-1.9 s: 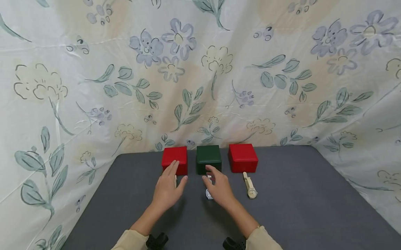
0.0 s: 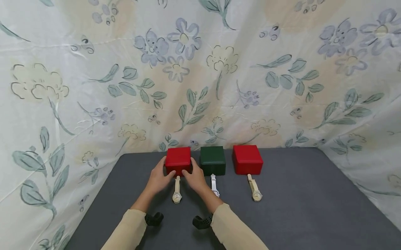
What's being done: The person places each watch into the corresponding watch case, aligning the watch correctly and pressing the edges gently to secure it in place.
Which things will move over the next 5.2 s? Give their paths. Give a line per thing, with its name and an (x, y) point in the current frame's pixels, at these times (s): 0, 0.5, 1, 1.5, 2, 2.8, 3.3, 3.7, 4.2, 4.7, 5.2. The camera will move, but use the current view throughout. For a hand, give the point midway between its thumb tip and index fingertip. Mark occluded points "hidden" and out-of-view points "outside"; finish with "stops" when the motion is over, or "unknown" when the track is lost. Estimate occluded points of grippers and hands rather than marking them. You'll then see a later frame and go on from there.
white watch cushion: hidden hidden (179, 165) (179, 165) (179, 165) (179, 164) (179, 161) (177, 152) (168, 164) (164, 171) (165, 175)
left hand: (172, 164) (171, 164) (170, 161) (169, 152) (172, 161) (181, 163) (181, 161) (178, 152) (169, 162) (166, 169) (166, 174)
right hand: (188, 163) (187, 164) (187, 166) (188, 166) (189, 165) (189, 164) (190, 163) (190, 163) (188, 163) (182, 174) (177, 190)

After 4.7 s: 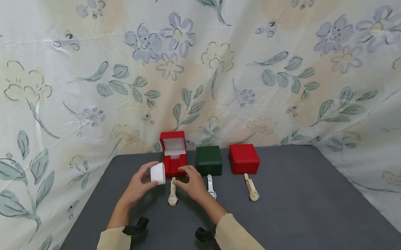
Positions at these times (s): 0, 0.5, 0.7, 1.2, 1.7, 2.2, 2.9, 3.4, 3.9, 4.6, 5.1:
gold wristwatch: (172, 199) (172, 199) (172, 199) (174, 192) (176, 189) (177, 185) (177, 177) (176, 176) (172, 169) (173, 170) (180, 179)
white watch cushion: (158, 174) (159, 178) (159, 181) (157, 187) (165, 192) (167, 191) (166, 179) (169, 180) (166, 174) (169, 174) (176, 180)
left hand: (160, 172) (160, 177) (161, 180) (159, 185) (167, 189) (170, 188) (165, 177) (169, 178) (164, 171) (169, 171) (175, 177)
right hand: (177, 176) (172, 193) (172, 194) (173, 190) (173, 190) (173, 183) (177, 180) (178, 178) (178, 180) (181, 174) (179, 177)

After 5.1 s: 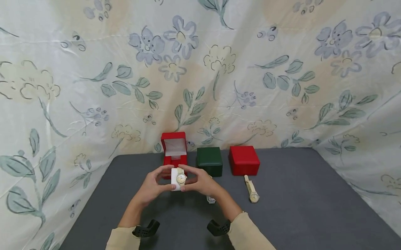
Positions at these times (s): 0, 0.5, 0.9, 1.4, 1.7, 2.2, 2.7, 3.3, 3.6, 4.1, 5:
red watch case: (175, 156) (175, 156) (175, 156) (175, 156) (175, 156) (175, 156) (175, 157) (176, 157) (176, 158) (175, 164) (174, 163)
gold wristwatch: (181, 178) (181, 178) (179, 175) (171, 162) (174, 160) (176, 161) (175, 163) (176, 163) (176, 163) hidden hidden
white watch cushion: (177, 179) (181, 179) (179, 175) (171, 164) (174, 163) (176, 163) (175, 165) (176, 165) (176, 165) hidden hidden
left hand: (176, 176) (180, 177) (176, 175) (170, 163) (173, 161) (174, 162) (172, 161) (164, 136) (164, 140) (161, 156) (172, 152)
right hand: (180, 177) (181, 176) (181, 172) (181, 170) (182, 174) (180, 176) (180, 177) (184, 175) (185, 172) (189, 161) (197, 157)

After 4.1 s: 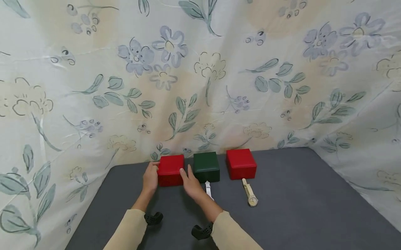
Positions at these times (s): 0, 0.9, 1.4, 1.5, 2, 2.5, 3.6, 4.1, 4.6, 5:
left hand: (157, 164) (168, 159) (193, 162) (196, 163) (200, 168) (198, 165) (204, 161) (208, 169) (208, 164) (203, 173)
right hand: (185, 168) (192, 163) (212, 163) (214, 164) (216, 168) stops

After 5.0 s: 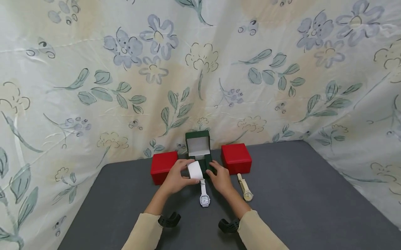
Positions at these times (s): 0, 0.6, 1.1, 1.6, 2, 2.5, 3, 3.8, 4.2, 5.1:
silver wristwatch: (204, 200) (204, 200) (205, 199) (207, 193) (206, 192) (201, 177) (198, 171) (192, 166) (198, 172) (202, 161)
white watch cushion: (195, 171) (189, 178) (189, 181) (192, 192) (195, 195) (193, 184) (194, 177) (190, 172) (197, 177) (201, 164)
left hand: (198, 170) (191, 178) (193, 180) (195, 190) (200, 193) (195, 183) (194, 177) (192, 172) (197, 176) (201, 164)
right hand: (209, 167) (205, 179) (203, 193) (205, 190) (202, 191) (204, 185) (203, 185) (201, 176) (202, 174) (206, 163)

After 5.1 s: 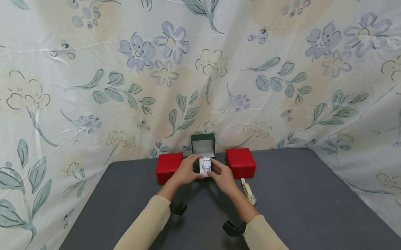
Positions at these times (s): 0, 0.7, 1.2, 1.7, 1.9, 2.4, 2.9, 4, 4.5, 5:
green watch case: (204, 156) (204, 156) (204, 156) (205, 160) (205, 159) (204, 161) (205, 165) stops
left hand: (205, 167) (206, 165) (203, 167) (193, 140) (198, 136) (199, 144) (201, 170) (235, 163) (233, 161) (236, 157)
right hand: (210, 166) (211, 163) (209, 166) (215, 169) (216, 171) (216, 168) (215, 164) (254, 158) (251, 165) (254, 165)

